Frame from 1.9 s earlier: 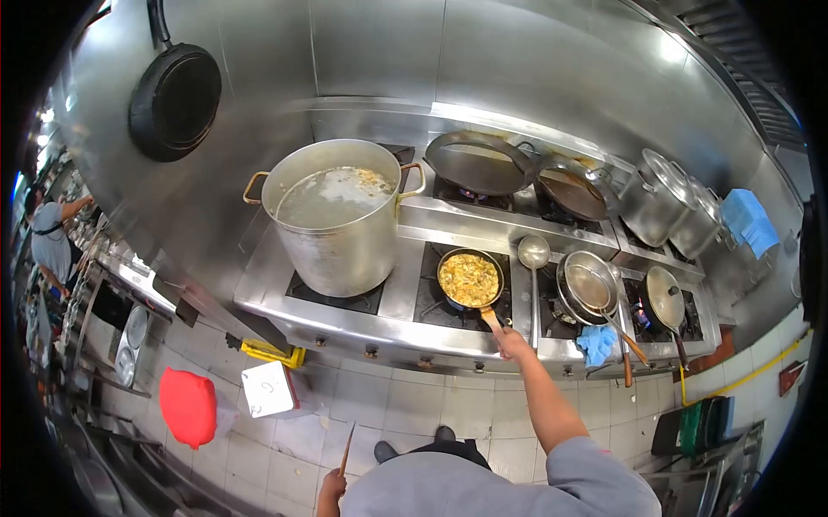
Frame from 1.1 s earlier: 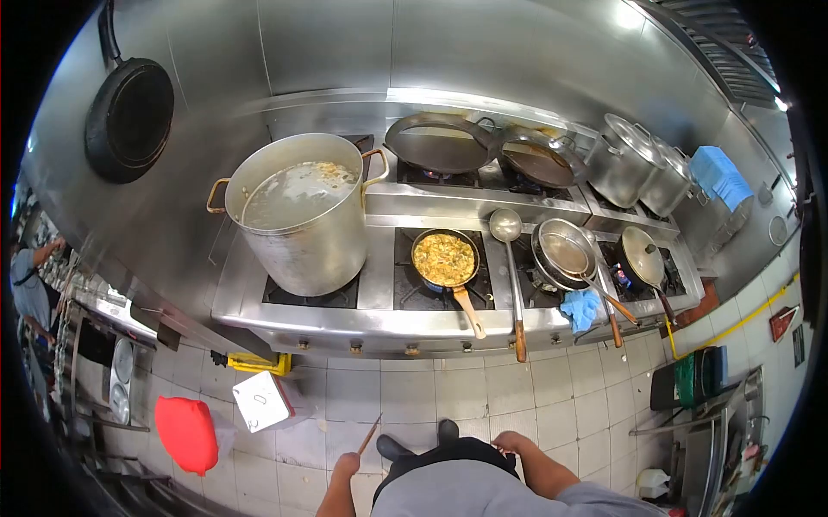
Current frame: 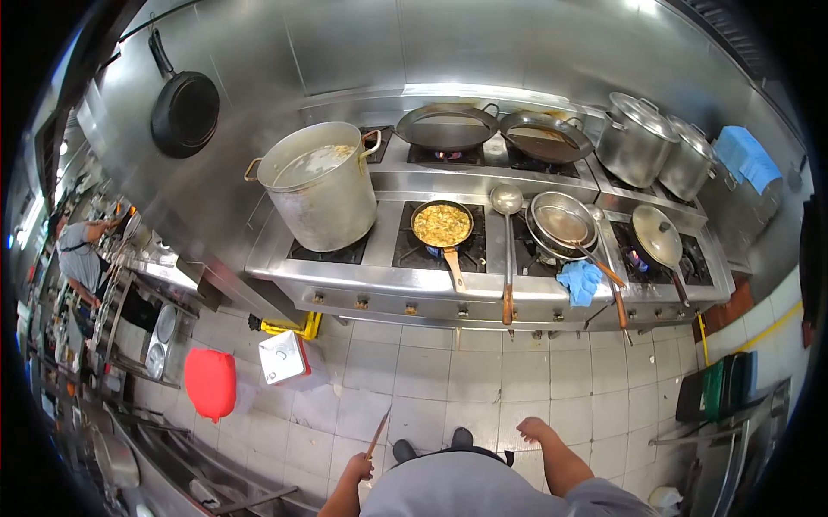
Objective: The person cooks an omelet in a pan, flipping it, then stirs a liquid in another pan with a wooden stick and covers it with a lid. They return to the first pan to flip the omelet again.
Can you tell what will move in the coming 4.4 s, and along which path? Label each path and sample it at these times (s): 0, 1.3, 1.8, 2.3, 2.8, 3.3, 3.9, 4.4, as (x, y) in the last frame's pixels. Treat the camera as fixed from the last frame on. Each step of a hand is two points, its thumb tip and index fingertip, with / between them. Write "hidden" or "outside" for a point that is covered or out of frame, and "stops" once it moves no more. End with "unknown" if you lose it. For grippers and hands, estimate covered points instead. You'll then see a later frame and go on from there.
pair of long wooden chopsticks: (376, 434) (363, 420) (351, 442) (346, 449) (357, 431) (372, 430) (358, 432) (354, 428)
left hand: (369, 462)/(371, 457) (356, 432)/(356, 438) (346, 456)/(346, 458) (341, 467)/(343, 462) (357, 453)/(356, 445) (374, 448)/(374, 447) (364, 446)/(363, 449) (357, 447)/(357, 445)
right hand: (516, 426)/(518, 429) (468, 443)/(471, 444) (463, 432)/(466, 432) (454, 424)/(457, 425) (489, 320)/(485, 324) (462, 267)/(462, 270) (445, 276)/(448, 283) (463, 266)/(468, 272)

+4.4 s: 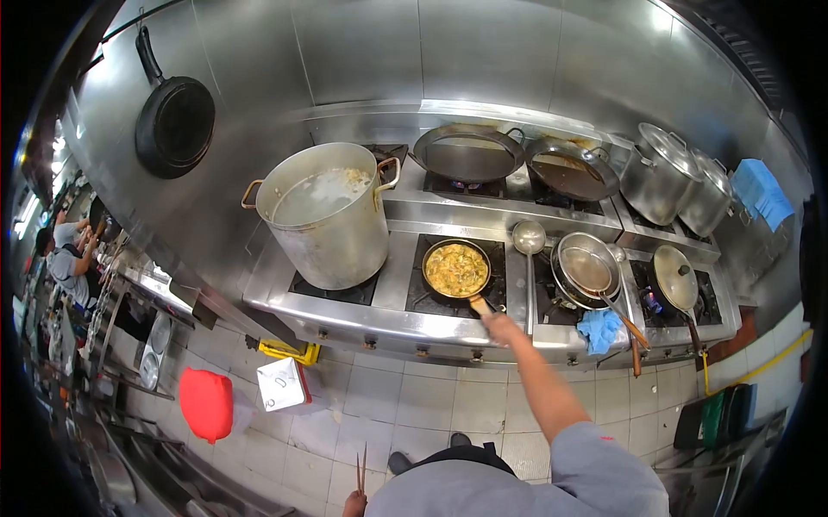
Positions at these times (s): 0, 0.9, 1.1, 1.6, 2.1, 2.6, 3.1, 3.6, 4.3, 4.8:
pair of long wooden chopsticks: (361, 472) hidden hidden hidden (370, 452) (345, 479) (359, 462) (386, 447) (411, 458) (402, 465)
right hand: (483, 315)/(487, 319) (459, 316)/(458, 323) (461, 318)/(461, 325) (466, 350)/(467, 358) (482, 451)/(490, 457) (463, 332)/(460, 335) (471, 362)/(472, 363) (506, 501)/(506, 510) (513, 454)/(514, 454) (527, 453)/(527, 455)

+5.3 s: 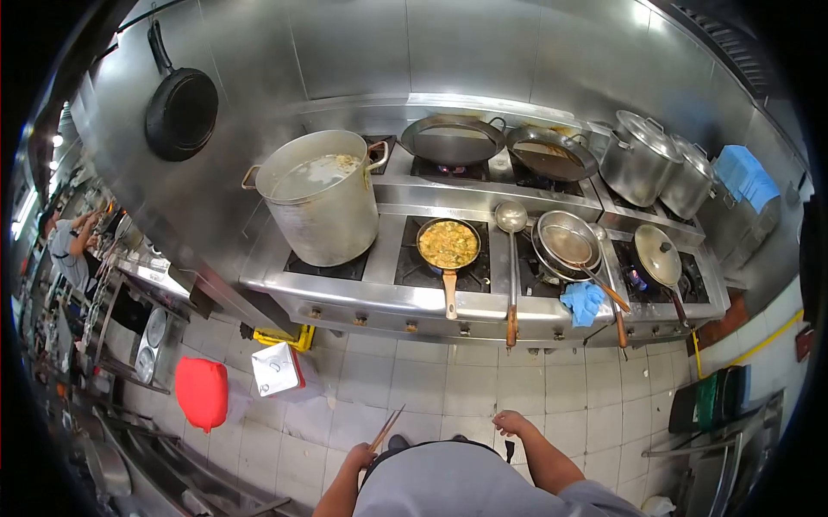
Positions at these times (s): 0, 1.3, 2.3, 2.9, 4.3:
pair of long wooden chopsticks: (383, 432) (359, 428) (362, 431) (359, 432) hidden
left hand: (378, 453)/(371, 448) (352, 444)/(349, 449) stops
right hand: (492, 419)/(494, 420) (450, 398)/(453, 401) (457, 390)/(457, 397) (445, 288)/(444, 290) (468, 285)/(473, 293)

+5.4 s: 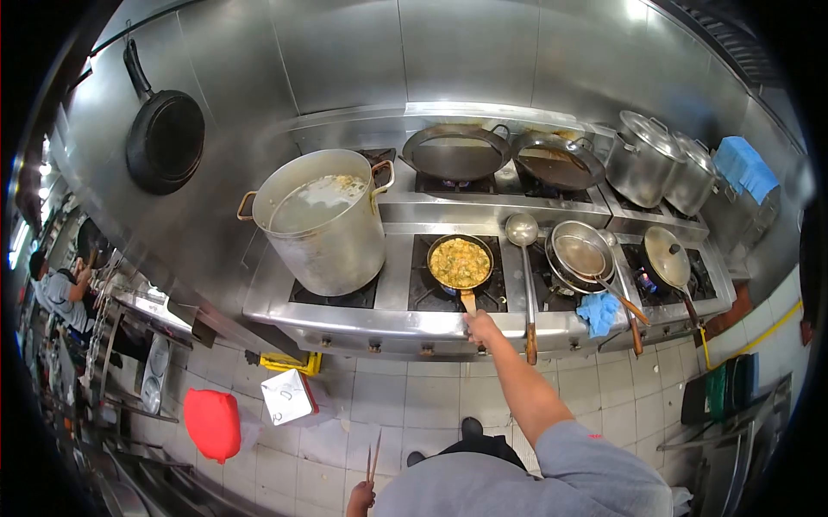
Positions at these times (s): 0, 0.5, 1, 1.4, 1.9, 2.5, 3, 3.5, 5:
pair of long wooden chopsticks: (373, 461) (366, 470) (384, 468) (380, 473) (373, 469) (378, 468) (364, 451) (397, 426) (380, 473)
left hand: (373, 479)/(374, 482) (366, 486)/(363, 488) (371, 482)/(372, 487) (372, 488)/(370, 491) (368, 487)/(368, 488) (372, 484)/(372, 486) (371, 461)/(371, 454) (400, 456)/(405, 454) (386, 494)/(386, 497)
right hand: (466, 311)/(471, 318) (490, 429)/(494, 432) (481, 425)/(482, 428) (457, 446)/(458, 448) (473, 437)/(476, 438) (482, 405)/(481, 409) (477, 308)/(487, 303) (475, 314)/(473, 316) (516, 292)/(524, 288)

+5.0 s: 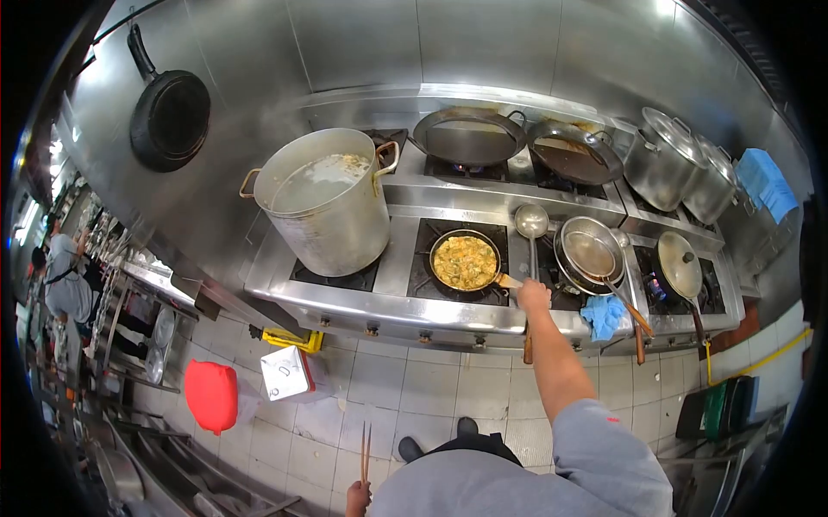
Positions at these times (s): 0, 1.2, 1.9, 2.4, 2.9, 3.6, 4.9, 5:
small frying pan with wooden handle: (464, 261) (461, 252) (461, 252) (463, 260) (465, 259) (465, 261) (499, 166) (503, 157)
yellow omelet: (464, 262) (460, 253) (460, 253) (462, 260) (465, 259) (465, 263) (498, 165) (501, 155)
right hand: (518, 287)/(528, 284) (488, 410)/(491, 416) (487, 292)/(489, 298) (507, 295)/(516, 291) (457, 309)/(457, 315) (517, 290)/(525, 287) unknown

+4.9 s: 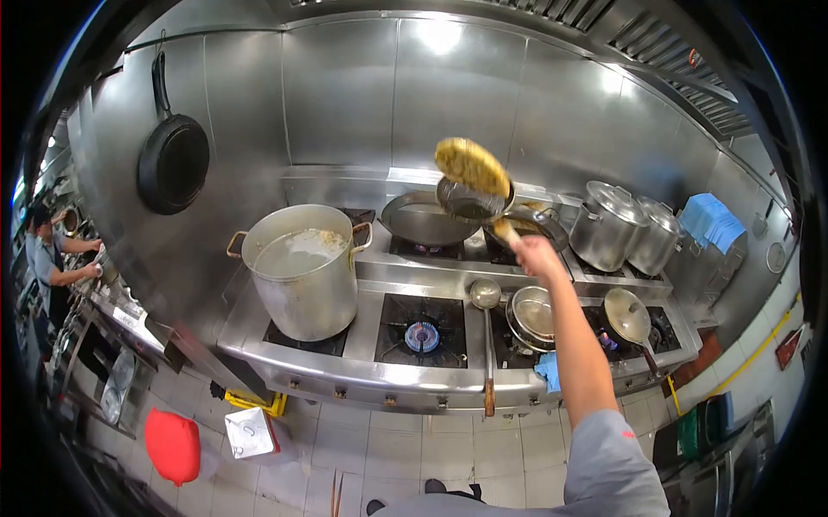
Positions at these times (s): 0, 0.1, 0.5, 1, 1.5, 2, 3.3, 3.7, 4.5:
small frying pan with wooden handle: (459, 246) (462, 238) (436, 337) (421, 327) stops
yellow omelet: (457, 245) (460, 236) (436, 337) (420, 327) (429, 329) (425, 323) stops
pair of long wooden chopsticks: (338, 503) (337, 503) (334, 516) outside (336, 515) (339, 513) (368, 484) (401, 509) (566, 473)

